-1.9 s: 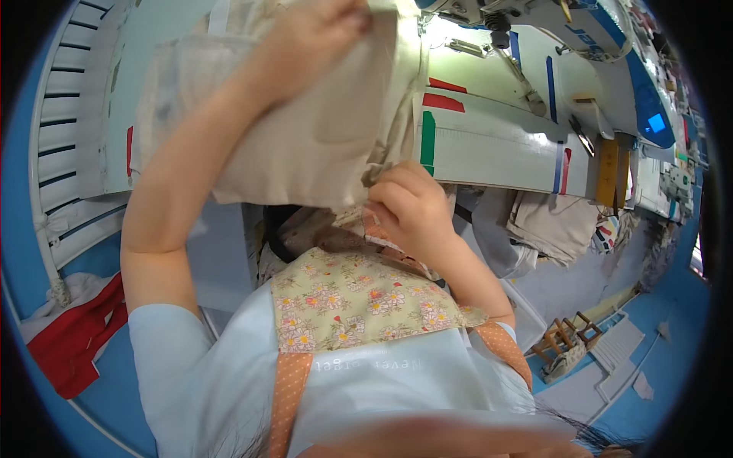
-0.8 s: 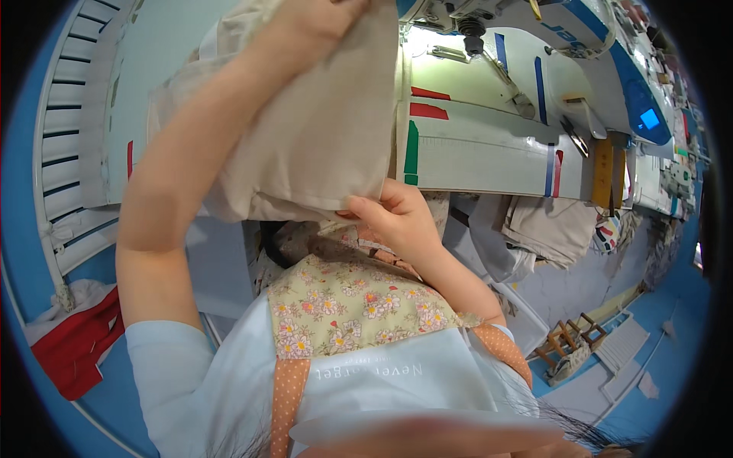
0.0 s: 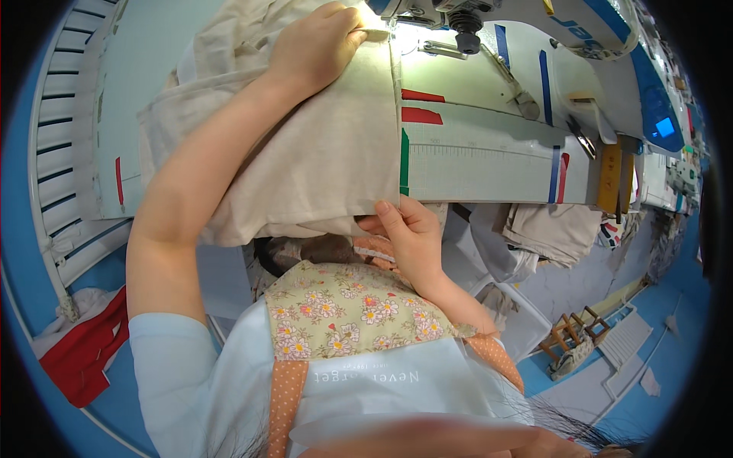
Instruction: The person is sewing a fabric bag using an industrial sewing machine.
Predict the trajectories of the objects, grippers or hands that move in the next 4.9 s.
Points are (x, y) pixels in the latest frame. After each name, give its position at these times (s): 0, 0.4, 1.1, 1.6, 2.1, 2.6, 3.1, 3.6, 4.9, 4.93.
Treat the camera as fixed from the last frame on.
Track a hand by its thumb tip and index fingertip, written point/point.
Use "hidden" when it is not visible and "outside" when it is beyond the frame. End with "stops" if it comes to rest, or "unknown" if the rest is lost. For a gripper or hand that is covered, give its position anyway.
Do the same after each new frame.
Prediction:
beige canvas bag: (298, 132) (299, 126) (299, 121) (301, 122) (301, 127) (305, 119) (294, 121) (288, 118) stops
left hand: (357, 34)/(349, 28) (358, 33)/(346, 27) (370, 36)/(356, 34) (374, 34)/(361, 33) (376, 36)/(364, 33) (365, 34)/(350, 31) (370, 37)/(359, 34) (309, 49)/(311, 40) (364, 57)/(378, 44) (364, 57)/(377, 46)
right hand: (377, 201)/(363, 207) (369, 200)/(359, 217) (383, 202)/(367, 219) (388, 202)/(368, 221) (372, 208)/(366, 230) (371, 204)/(369, 228) (369, 135)/(370, 93) (365, 140)/(366, 90) (381, 131)/(388, 95) (395, 123)/(403, 93)

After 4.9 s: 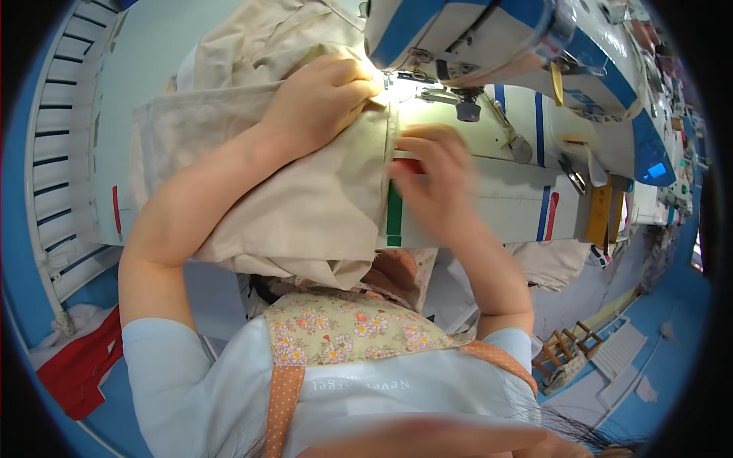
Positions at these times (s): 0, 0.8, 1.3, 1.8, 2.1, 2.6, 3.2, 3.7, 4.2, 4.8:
beige canvas bag: (286, 160) (286, 165) (288, 162) (284, 160) (283, 162) (287, 160) (288, 157) (289, 159) (283, 159) (276, 144)
left hand: (362, 100)/(376, 90) (376, 83)/(369, 77) (357, 85)/(355, 81) (353, 63)/(353, 66) (358, 66)/(356, 56) (368, 76)/(356, 70) (373, 78)/(367, 67) (372, 81)/(367, 77) (374, 84)/(366, 69) (362, 128)/(377, 109)
right hand: (391, 170)/(401, 142) (411, 165)/(411, 144) (369, 226)/(366, 207) (362, 221)/(358, 198) (369, 216)/(360, 202) (378, 219)/(371, 184) (378, 213)/(379, 165) (384, 214)/(388, 170) (384, 189)/(392, 172) (382, 191)/(393, 171)

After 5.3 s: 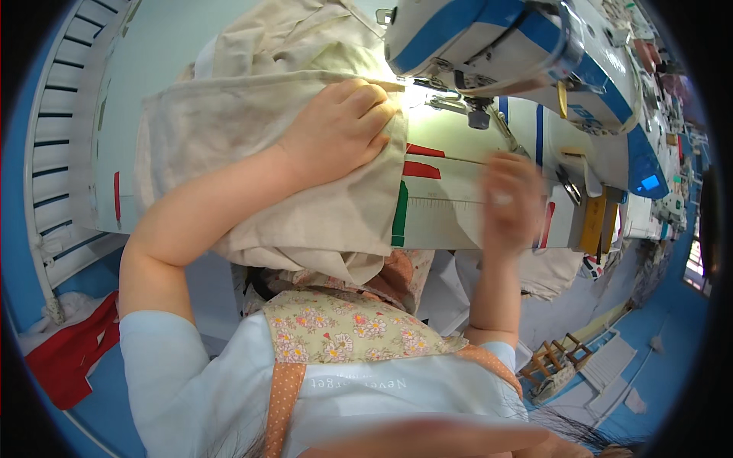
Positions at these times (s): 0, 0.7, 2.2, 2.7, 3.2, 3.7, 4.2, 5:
beige canvas bag: (284, 140) (263, 139) (277, 154) (284, 164) (281, 144) (283, 138) (288, 130) (276, 139)
black thread snips: (569, 187) (569, 187) (569, 187) (569, 187) (569, 187) (569, 187) (569, 187) (539, 182)
left hand: (379, 138)/(398, 111) (391, 139)/(394, 108) (370, 171)/(385, 144) (370, 115)/(393, 88) (369, 88)/(378, 70) (366, 82)/(367, 65) (363, 151)/(387, 130) (370, 148)/(403, 132)
right hand: (493, 188)/(501, 178) (669, 192)/(664, 180) (565, 196)/(578, 179) (375, 196)/(378, 154) (378, 191)/(384, 151) (379, 185)/(385, 144) (427, 176)/(435, 150) (540, 191)/(542, 172)

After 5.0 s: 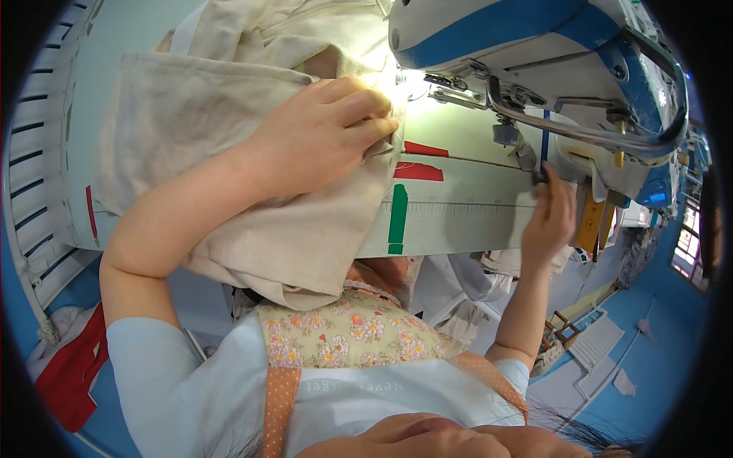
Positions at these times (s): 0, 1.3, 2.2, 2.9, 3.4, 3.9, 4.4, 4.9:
black thread snips: (541, 177) (429, 113) (428, 111) (428, 110) (426, 108) stops
right hand: (540, 184)/(543, 165) (424, 130)/(429, 106) (425, 123)/(431, 108) stops

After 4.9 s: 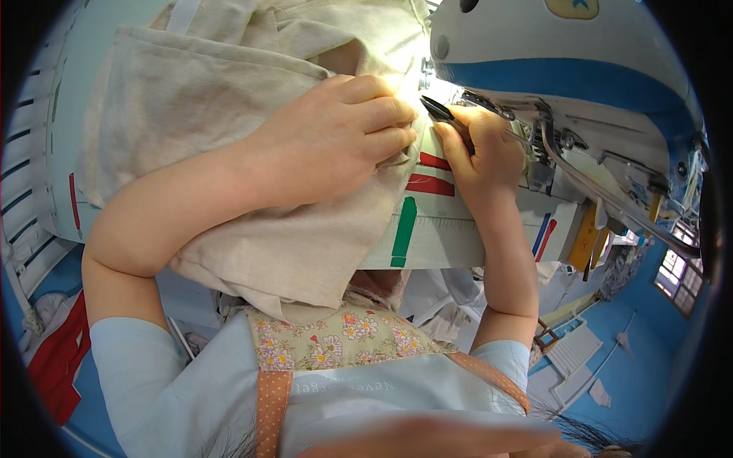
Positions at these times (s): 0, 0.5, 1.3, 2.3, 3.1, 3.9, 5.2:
beige canvas bag: (258, 128) (258, 127) (254, 128) (253, 122) (249, 126) (252, 128) (252, 188)
black thread snips: (444, 116) (442, 116) (441, 114) (559, 171) stops
left hand: (376, 153)/(408, 136) (376, 152)/(408, 137) (372, 152)/(408, 136) (379, 147)/(411, 135) (381, 146)/(411, 136) (359, 137)/(394, 124) (282, 165)/(335, 160)
right hand: (435, 129)/(447, 113) (434, 128)/(445, 112) (430, 124)/(444, 112) (425, 102)/(444, 95) (486, 92)/(494, 85) (432, 184)/(434, 179) (372, 283)/(373, 278)

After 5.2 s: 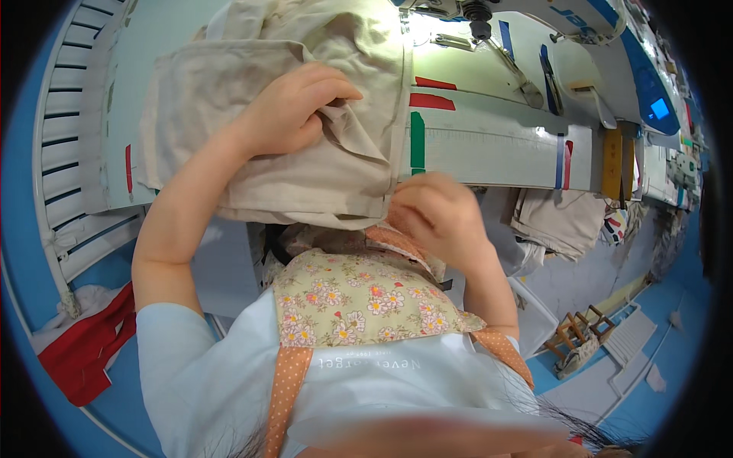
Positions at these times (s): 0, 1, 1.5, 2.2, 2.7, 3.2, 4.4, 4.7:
beige canvas bag: (286, 124) (296, 116) (298, 116) (299, 118) (299, 116) (301, 115) (299, 110) (297, 111)
left hand: (310, 111)/(350, 97) (376, 52)/(381, 43) (385, 42)/(379, 39) (389, 51)/(384, 44) (382, 40)/(371, 35) (391, 46)/(376, 42) (396, 50)/(377, 51) (399, 50)/(381, 49)
right hand: (401, 211)/(399, 198) (385, 186)/(381, 158) (392, 188)/(386, 156) (387, 193)/(383, 165) (391, 188)/(386, 159) (394, 190)/(393, 154) (412, 114)/(413, 74) (405, 125)/(405, 81)

